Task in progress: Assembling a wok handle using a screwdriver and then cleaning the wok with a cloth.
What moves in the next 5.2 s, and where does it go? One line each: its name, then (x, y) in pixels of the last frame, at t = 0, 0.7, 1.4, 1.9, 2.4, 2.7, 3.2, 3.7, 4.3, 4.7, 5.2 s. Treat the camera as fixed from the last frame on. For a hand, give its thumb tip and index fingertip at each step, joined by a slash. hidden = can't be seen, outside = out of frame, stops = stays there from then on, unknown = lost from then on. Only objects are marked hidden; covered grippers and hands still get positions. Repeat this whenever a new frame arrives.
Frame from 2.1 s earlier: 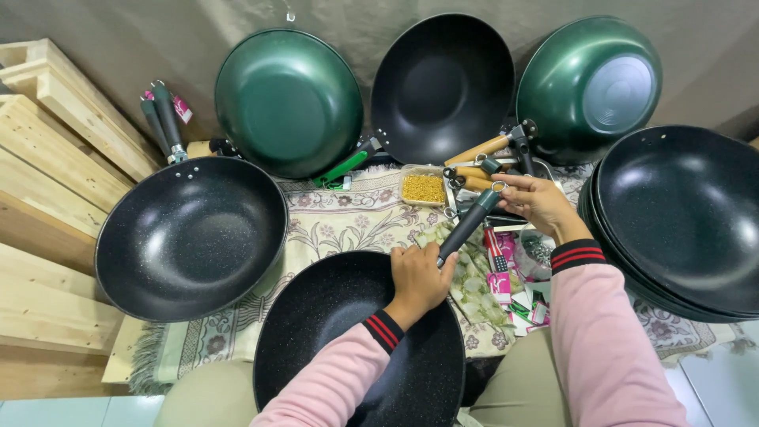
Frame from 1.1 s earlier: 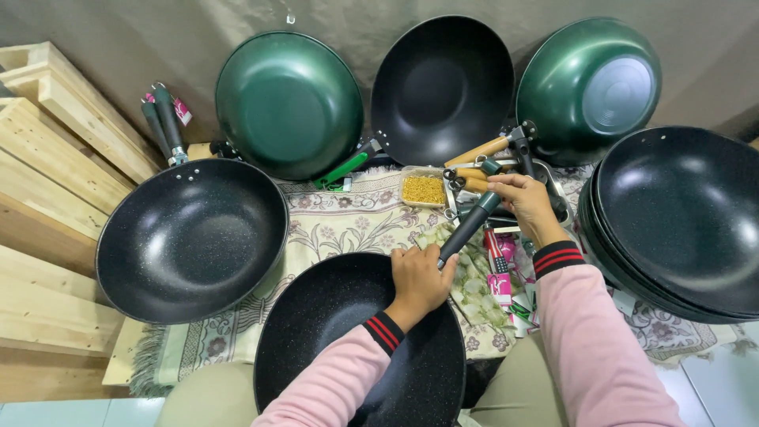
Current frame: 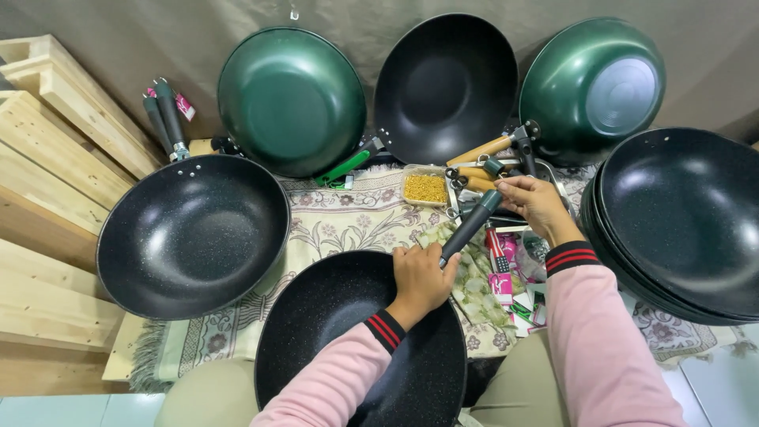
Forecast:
right hand: (498, 183)/(498, 178) (491, 184)/(496, 175) (504, 189)/(498, 175) (494, 182)/(496, 180) (503, 178)/(499, 173) (502, 190)/(497, 176) (496, 182)/(499, 179) (505, 177)/(500, 173) (503, 187)/(499, 179) (498, 183)/(499, 183) (492, 182)/(500, 196)

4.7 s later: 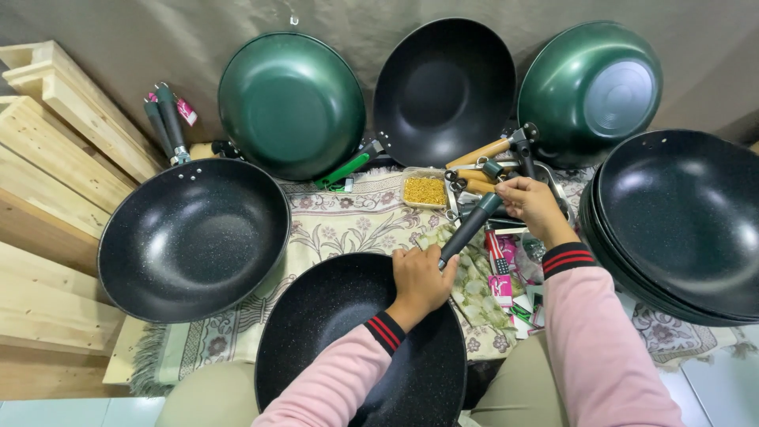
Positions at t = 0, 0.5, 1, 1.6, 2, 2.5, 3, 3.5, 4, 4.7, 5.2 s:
right hand: (496, 184)/(497, 185) (491, 183)/(499, 197) (490, 185)/(504, 199) (500, 180)/(498, 191) (500, 187)/(488, 181) (495, 182)/(488, 183) (488, 181)/(499, 196) (504, 170)/(495, 180) (502, 191)/(489, 182) (498, 185)/(492, 183) (488, 187)/(487, 185)

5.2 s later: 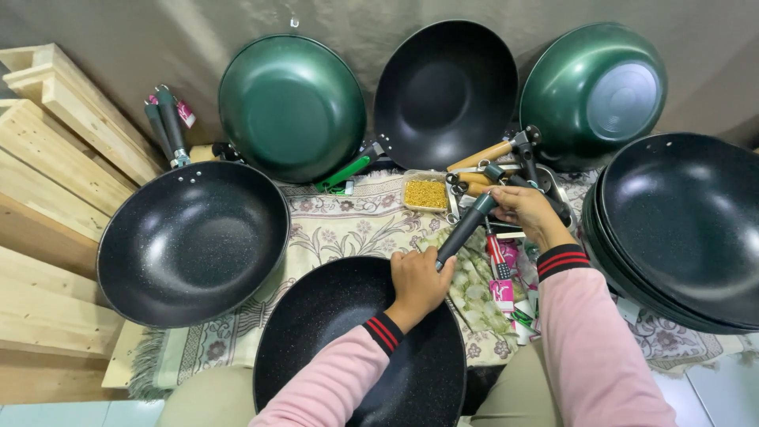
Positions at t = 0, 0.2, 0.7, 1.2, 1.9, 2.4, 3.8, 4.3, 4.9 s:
black speckled wok with dark green handle: (359, 350) (363, 348) (371, 322) (372, 306) stops
left hand: (456, 258)/(436, 263) (458, 255)/(439, 259) (462, 234)/(445, 232) (423, 188)/(418, 190) (419, 198)/(418, 197) (417, 189)/(418, 175) (505, 212)/(503, 216) (507, 246)/(506, 247) (506, 248)/(504, 246)
right hand: (489, 189)/(487, 187) (491, 186)/(491, 184) (510, 171)/(516, 158) (440, 186)/(440, 186) (432, 188)/(436, 186) (432, 178)/(432, 177) (515, 221)/(513, 213) (528, 215)/(527, 212) (524, 214)/(524, 212)

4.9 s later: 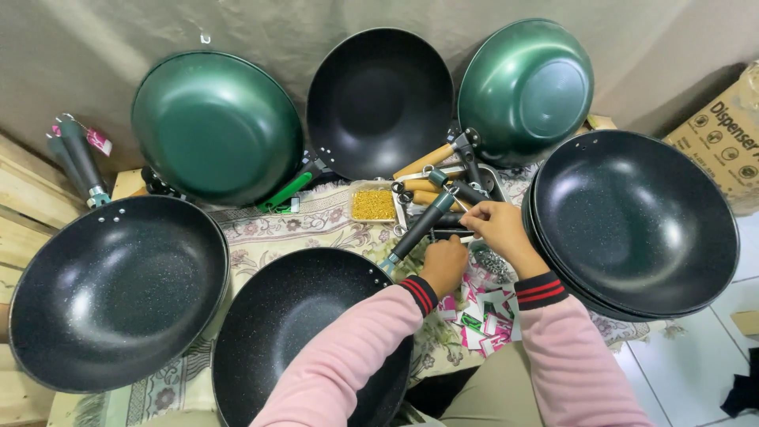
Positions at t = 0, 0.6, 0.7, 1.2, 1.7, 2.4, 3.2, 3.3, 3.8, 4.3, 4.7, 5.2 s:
pink and white paper tag: hidden (442, 246) (419, 253) (359, 302) (356, 294) (358, 295) (354, 292) (352, 288) (342, 277) (340, 281) (363, 290) (432, 246)
left hand: (454, 257)/(453, 254) (430, 247)/(433, 241) (405, 256)/(405, 245) (349, 300)/(349, 283) (337, 292)/(346, 277) (341, 290)/(348, 275) (347, 293)/(349, 283) (347, 292)/(344, 282) (323, 269)/(315, 260) (334, 278)/(321, 271) (365, 272)/(348, 260) (421, 248)/(400, 226)
right hand: (466, 223)/(467, 221) (461, 213)/(461, 210) (440, 222)/(438, 218) (351, 286)/(350, 281) (357, 284)/(350, 281) (356, 281)/(350, 275) (352, 292)/(347, 284) (353, 291)/(344, 283) (359, 275)/(352, 273) (365, 281)/(363, 273) (368, 280)/(366, 267) (437, 237)/(439, 229)

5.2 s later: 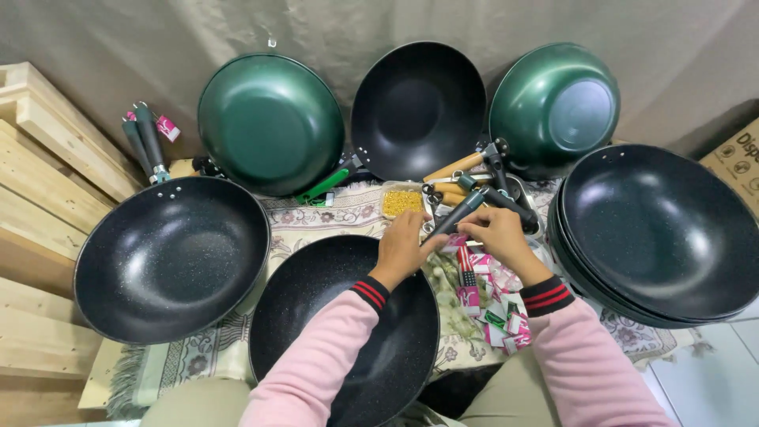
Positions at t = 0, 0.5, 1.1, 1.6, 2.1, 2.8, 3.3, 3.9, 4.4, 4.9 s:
black speckled wok with dark green handle: (344, 332) (345, 362) (343, 367) (346, 360) (348, 352) stops
pink and white paper tag: (457, 240) (471, 220) (462, 225) (465, 217) (464, 216) (464, 214) (465, 211) (471, 209) (465, 210) (464, 210)
left hand: (447, 239)/(427, 219) (425, 264)/(404, 272) (426, 274)/(405, 283) (456, 204)/(452, 202) (466, 196)/(465, 194) (462, 189)/(460, 190) (463, 191)/(460, 189) (463, 190)/(449, 179) stops
right hand: (462, 231)/(464, 224) (472, 212)/(474, 208) (465, 209)/(466, 206) (465, 203)/(465, 199) (465, 201)/(465, 195) (469, 205)/(472, 198) (469, 199)/(471, 192) (467, 194)/(473, 185) (467, 200)/(468, 189) (467, 200)/(469, 192)

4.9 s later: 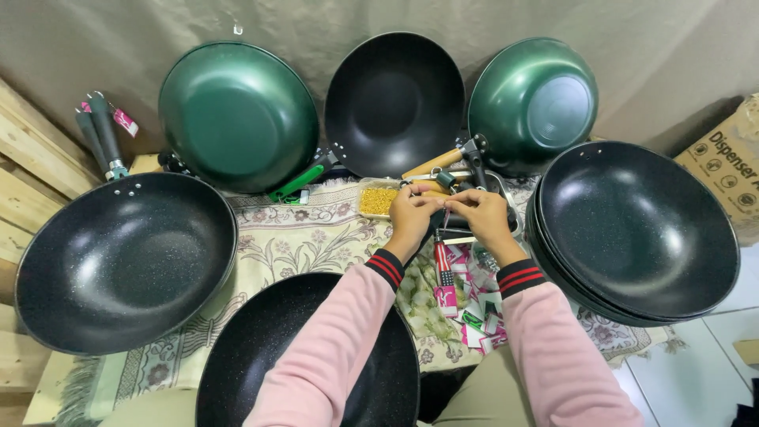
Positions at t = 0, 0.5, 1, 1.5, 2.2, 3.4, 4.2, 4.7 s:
green and white patterned cloth: (421, 298) (421, 298) (421, 298) (421, 298) (421, 298) (421, 298) (418, 295) (407, 281)
left hand: (442, 202)/(429, 188) (447, 207)/(438, 207) (444, 206)/(441, 214) (447, 206)/(442, 217) (445, 209)/(441, 217) (418, 272)/(406, 239) (385, 266)/(366, 268) (385, 268)/(366, 268)
right hand: (449, 208)/(451, 199) (452, 207)/(451, 206) (452, 207)/(453, 208) (447, 206)/(452, 206) (445, 205)/(446, 205) (455, 216)/(458, 213) (419, 276)/(412, 259) (422, 271)/(422, 258)

